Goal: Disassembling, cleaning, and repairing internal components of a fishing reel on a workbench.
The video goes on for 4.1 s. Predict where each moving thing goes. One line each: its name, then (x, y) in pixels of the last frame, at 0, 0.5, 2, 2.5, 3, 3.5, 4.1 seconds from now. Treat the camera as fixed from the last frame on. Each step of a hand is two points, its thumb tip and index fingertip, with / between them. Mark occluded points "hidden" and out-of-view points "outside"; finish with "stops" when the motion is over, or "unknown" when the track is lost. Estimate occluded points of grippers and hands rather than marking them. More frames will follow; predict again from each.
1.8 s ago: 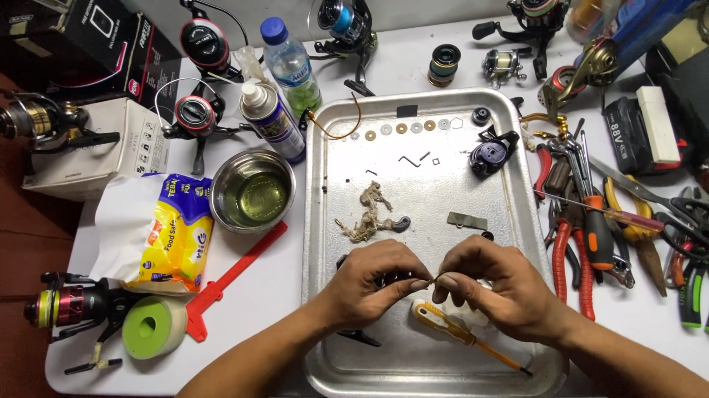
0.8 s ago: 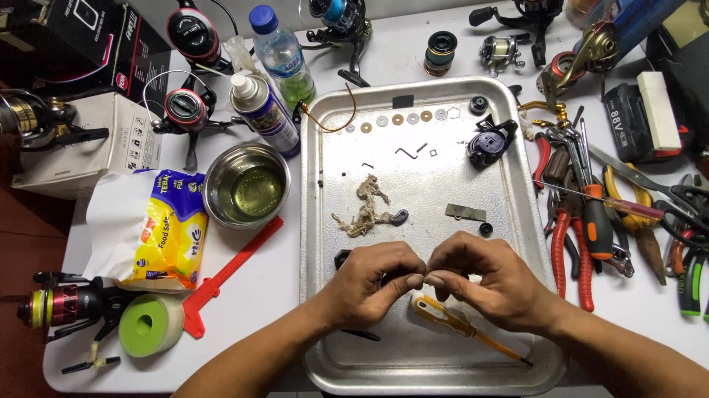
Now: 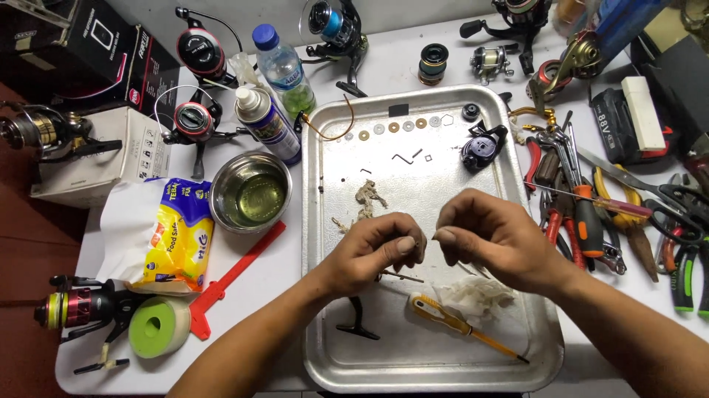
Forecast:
small metal reel part: (421, 264) (421, 251) (421, 251) (420, 248) (421, 249) (420, 250) hidden
small yellow sandpaper piece: (435, 235) (446, 244) stops
right hand: (440, 235)/(433, 229) (427, 247)/(424, 240) (427, 255)/(426, 247) (429, 248)/(428, 241) (431, 251)/(428, 243) stops

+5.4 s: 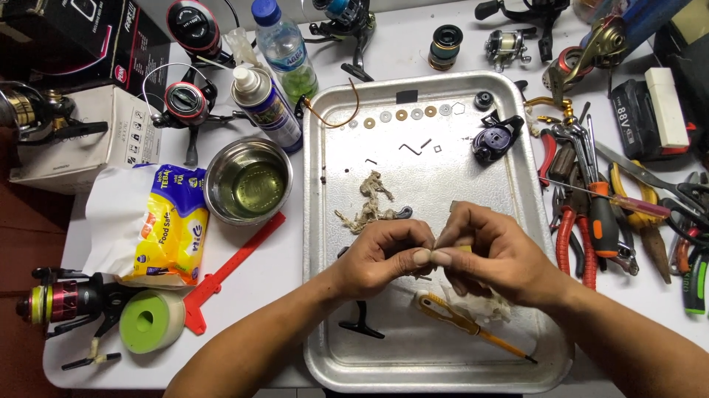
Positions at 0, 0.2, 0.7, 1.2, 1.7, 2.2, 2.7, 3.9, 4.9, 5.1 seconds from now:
left hand: (429, 252)/(431, 261) (432, 253)/(435, 262) (432, 253)/(433, 260) (433, 255)/(429, 264) (436, 257)/(437, 261) (435, 261)/(436, 264) stops
right hand: (441, 253)/(439, 242) (450, 246)/(449, 234) (441, 259)/(440, 247) (442, 260)/(440, 248) (449, 253)/(446, 243) (440, 266)/(440, 251) (442, 263)/(442, 250) (446, 264)/(444, 253) stops

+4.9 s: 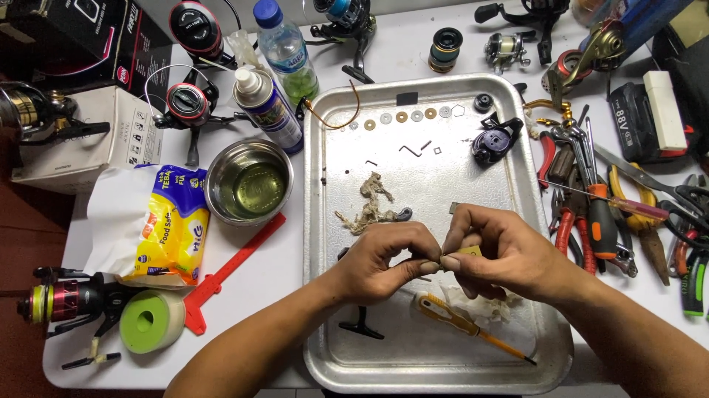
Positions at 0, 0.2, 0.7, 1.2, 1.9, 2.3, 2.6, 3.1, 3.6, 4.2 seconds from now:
small yellow sandpaper piece: (468, 252) (468, 252) (468, 253) (467, 251) (468, 251) (468, 251) (467, 255) (467, 251) (453, 255) (465, 245)

